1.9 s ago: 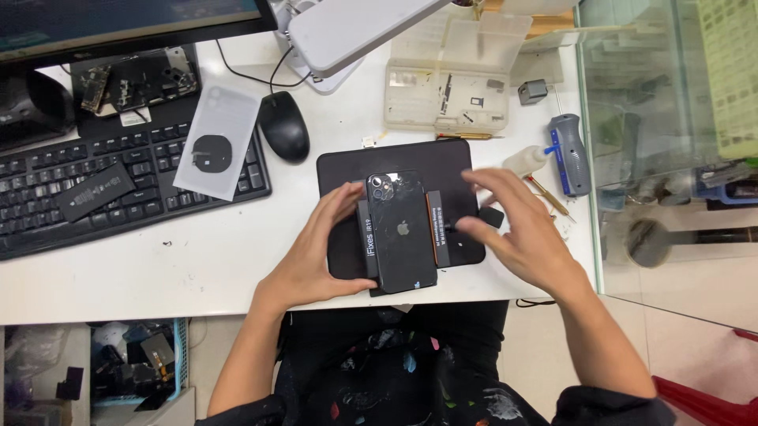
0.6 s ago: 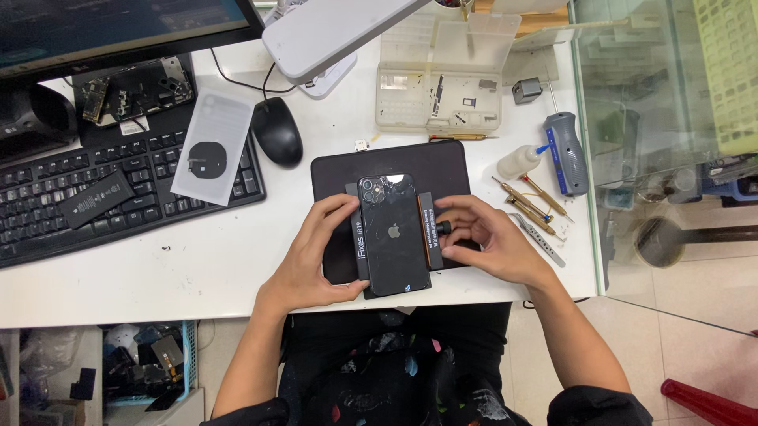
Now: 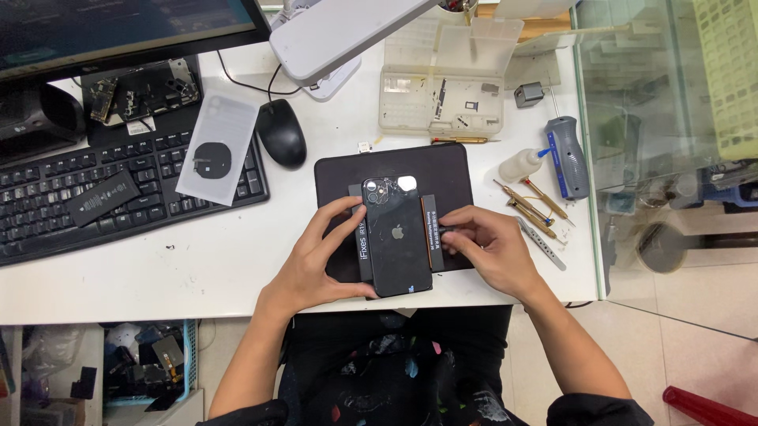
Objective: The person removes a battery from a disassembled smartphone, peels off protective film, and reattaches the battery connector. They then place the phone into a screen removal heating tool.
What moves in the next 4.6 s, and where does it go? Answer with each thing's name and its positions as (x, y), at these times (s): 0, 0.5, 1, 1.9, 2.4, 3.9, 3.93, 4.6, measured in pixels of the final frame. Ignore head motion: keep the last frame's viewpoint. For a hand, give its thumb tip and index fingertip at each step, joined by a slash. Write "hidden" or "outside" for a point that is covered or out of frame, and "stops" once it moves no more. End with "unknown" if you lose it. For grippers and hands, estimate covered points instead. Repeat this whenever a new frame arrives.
left hand: (376, 301)/(366, 212) (379, 307)/(369, 212) (382, 298)/(374, 215) (382, 299)/(374, 222) (382, 300)/(373, 226) (385, 297)/(378, 227) (385, 296)/(378, 227) (393, 296)/(375, 242)

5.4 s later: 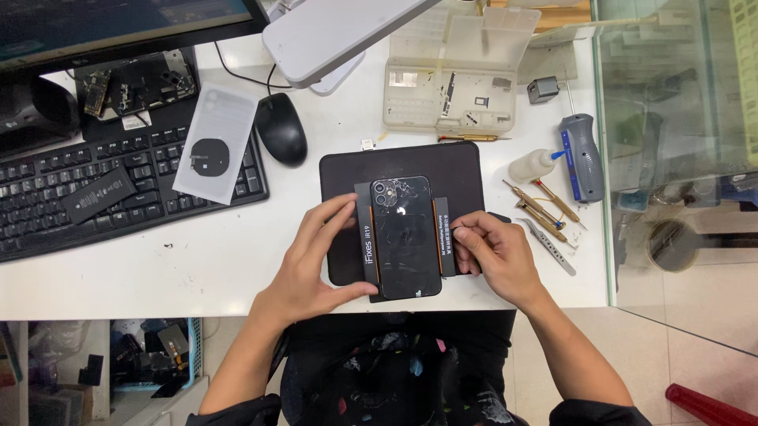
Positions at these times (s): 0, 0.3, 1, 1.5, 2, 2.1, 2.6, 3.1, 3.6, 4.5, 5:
left hand: (376, 294)/(362, 216) (376, 299)/(366, 204) (378, 299)/(364, 215) (376, 297)/(356, 211) (374, 297)/(354, 211) (375, 299)/(357, 215) (377, 305)/(357, 216) (376, 299)/(353, 209) (378, 303)/(353, 208) (378, 298)/(347, 208) (378, 298)/(350, 201)
right hand: (459, 232)/(450, 236) (460, 235)/(453, 240) (458, 247)/(454, 246) (457, 240)/(453, 250) (457, 237)/(456, 250) (458, 244)/(452, 245) (457, 233)/(459, 257) (454, 228)/(457, 254) (454, 246)/(451, 247) (450, 218)/(461, 251) (454, 229)/(456, 249)

